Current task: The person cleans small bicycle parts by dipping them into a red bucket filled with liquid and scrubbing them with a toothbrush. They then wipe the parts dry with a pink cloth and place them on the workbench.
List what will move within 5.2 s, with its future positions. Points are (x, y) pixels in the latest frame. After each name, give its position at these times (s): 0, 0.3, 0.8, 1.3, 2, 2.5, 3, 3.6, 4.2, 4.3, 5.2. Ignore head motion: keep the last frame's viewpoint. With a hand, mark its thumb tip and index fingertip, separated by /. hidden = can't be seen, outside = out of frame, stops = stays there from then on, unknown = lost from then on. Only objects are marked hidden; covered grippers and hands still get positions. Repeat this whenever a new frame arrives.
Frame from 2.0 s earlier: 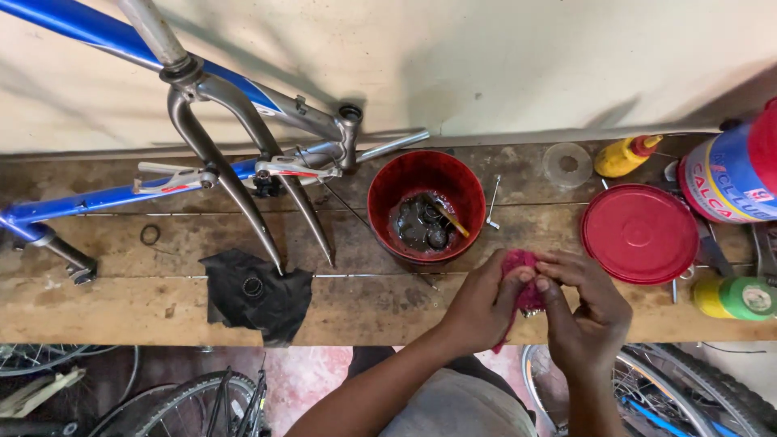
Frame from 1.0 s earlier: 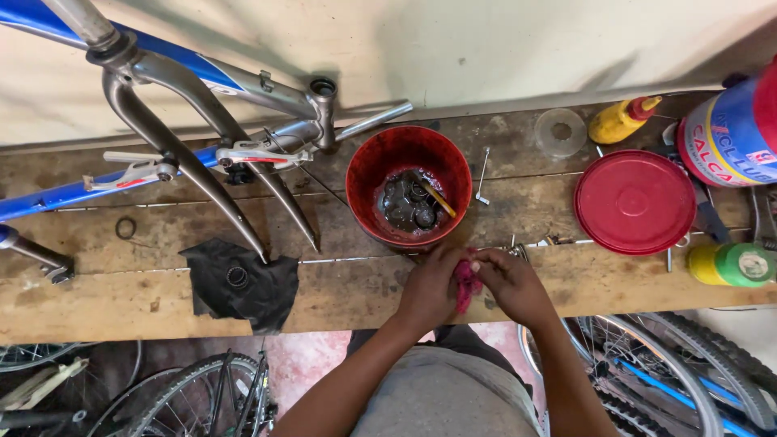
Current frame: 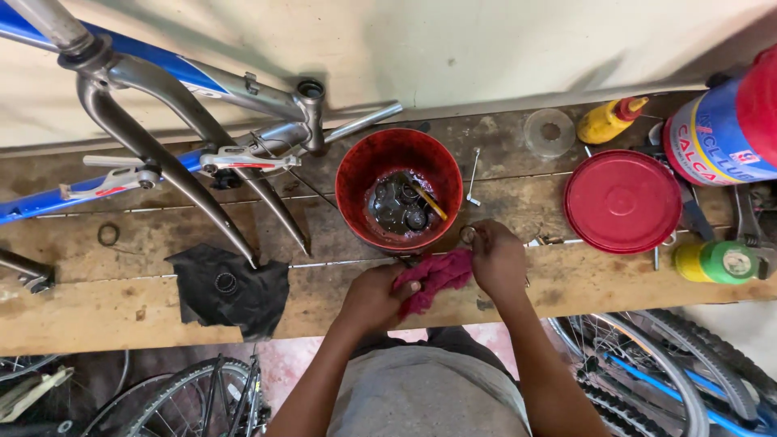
pink cloth: (435, 278) (431, 280) (424, 274) (408, 275) stops
dark metal spacer ring: (469, 234) (495, 220) (490, 215) (490, 215) (490, 215) (490, 215) (490, 215) (490, 215) (490, 215) (490, 215) hidden
yellow toothbrush: (429, 200) (429, 200) (429, 200) (429, 200) (429, 200) hidden hidden hidden hidden hidden (402, 211)
left hand: (416, 285)/(407, 282) (417, 279)/(403, 294) (403, 281)/(406, 266) (384, 276)/(393, 267) (391, 258)/(389, 250) (330, 209)/(340, 208) (350, 225)/(346, 218) (349, 228)/(347, 224) (348, 226)/(350, 224) (347, 226)/(350, 224) (345, 230)/(324, 209)
right hand: (474, 234)/(472, 229) (502, 221)/(501, 216) (475, 237)/(469, 237) (445, 235)/(448, 247) (453, 245)/(449, 241) (418, 211)/(422, 194) (396, 204)/(414, 206) (401, 206)/(408, 209) (392, 210)/(402, 217) (378, 222)/(391, 220) (429, 217)/(414, 212)

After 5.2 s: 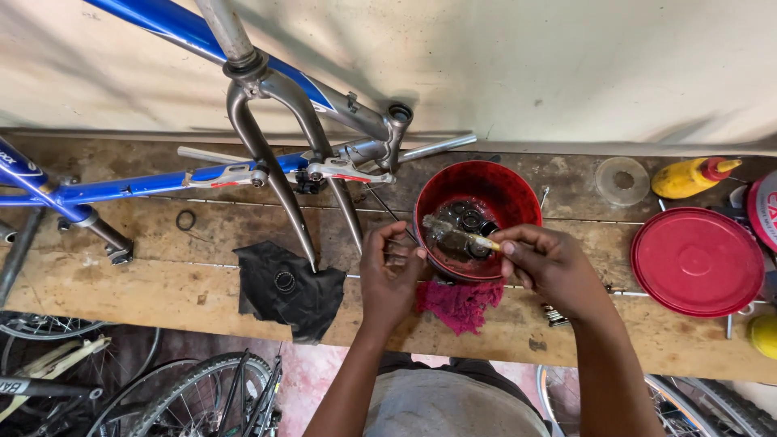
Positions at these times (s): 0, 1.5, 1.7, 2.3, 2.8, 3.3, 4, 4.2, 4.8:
yellow toothbrush: (476, 239) (523, 246) (524, 247) (522, 255) (528, 245) (526, 246) (517, 245) (515, 240) (467, 245)
thin metal ring: (407, 242) (452, 218) (456, 220) (465, 209) (485, 224) (474, 215) (471, 216) (472, 219) (451, 256)
left hand: (422, 249)/(404, 227) (438, 214)/(445, 208) (441, 215)/(450, 208) (449, 204)/(457, 198) (474, 219)/(482, 213) (458, 214)/(463, 205) (460, 207)/(463, 202) (461, 218)/(460, 208) (457, 277)/(454, 268)
right hand: (506, 249)/(491, 242) (550, 270)/(544, 254) (548, 270)/(540, 254) (547, 279)/(541, 261) (549, 273)/(545, 254) (548, 272)/(548, 251) (529, 255)/(523, 239) (509, 246)/(519, 224) (475, 300)/(474, 293)

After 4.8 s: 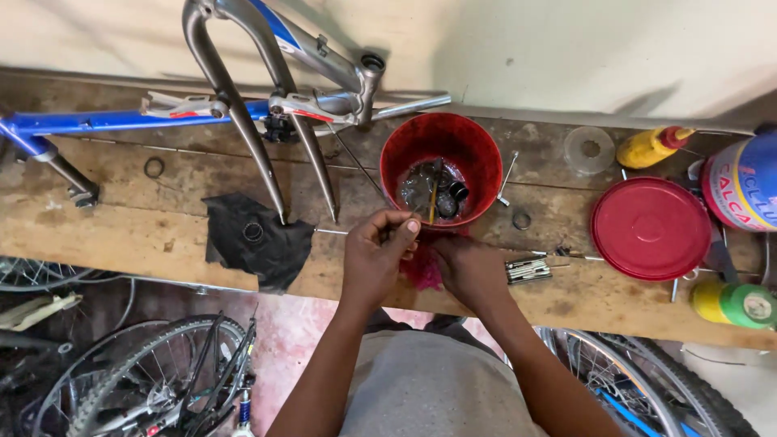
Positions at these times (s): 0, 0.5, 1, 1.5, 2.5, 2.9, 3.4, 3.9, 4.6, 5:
pink cloth: (422, 263) (406, 292) (448, 289) (454, 296) (472, 298) (456, 298) (468, 308) (465, 314) (463, 316) (467, 310)
thin metal ring: (408, 200) (391, 228) (450, 240) (464, 249) (462, 270) (451, 255) (466, 270) (465, 269) (467, 277) (466, 280)
left hand: (414, 223)/(413, 217) (382, 228)/(385, 224) (442, 241)/(442, 238) (458, 253)/(457, 248) (455, 270)/(454, 264) (442, 253)/(442, 249) (456, 270)/(455, 265) (452, 272)/(462, 263) (458, 272)/(463, 265) (460, 283)/(464, 277)
right hand: (435, 254)/(436, 248) (434, 268)/(444, 285) (467, 265)/(475, 255) (477, 256)/(475, 256) (472, 268)/(477, 263) (479, 273)/(476, 250) (480, 276)/(484, 276) (479, 271)/(482, 271) (488, 268)/(488, 269) (485, 273)/(486, 271)

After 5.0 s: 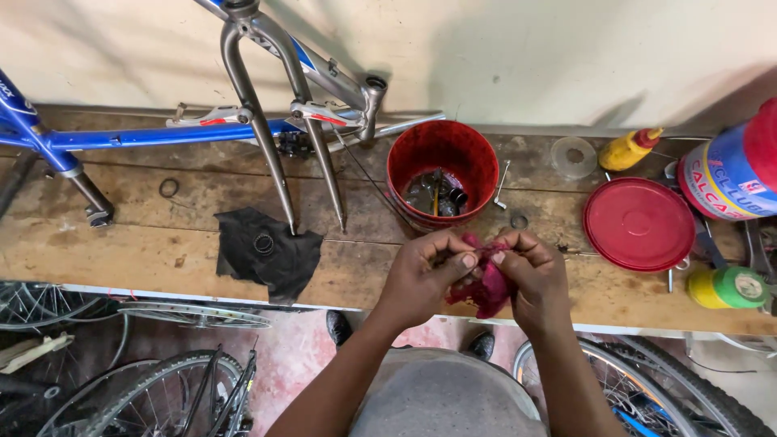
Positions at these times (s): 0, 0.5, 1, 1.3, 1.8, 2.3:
pink cloth: (483, 279) (484, 277) (484, 278) (483, 280) (507, 241) (524, 245)
thin metal ring: (480, 255) (480, 246) (478, 251) (476, 255) (468, 242) (480, 241)
left hand: (474, 257)/(477, 253) (474, 247)/(477, 227) (476, 251)/(477, 248) (471, 257)/(475, 255) (458, 244)/(462, 244) (469, 241)/(471, 238)
right hand: (495, 254)/(496, 253) (507, 243)/(506, 244) (492, 249)/(495, 250) (485, 256)/(488, 255) (562, 213)/(560, 215) (596, 210)/(567, 217)

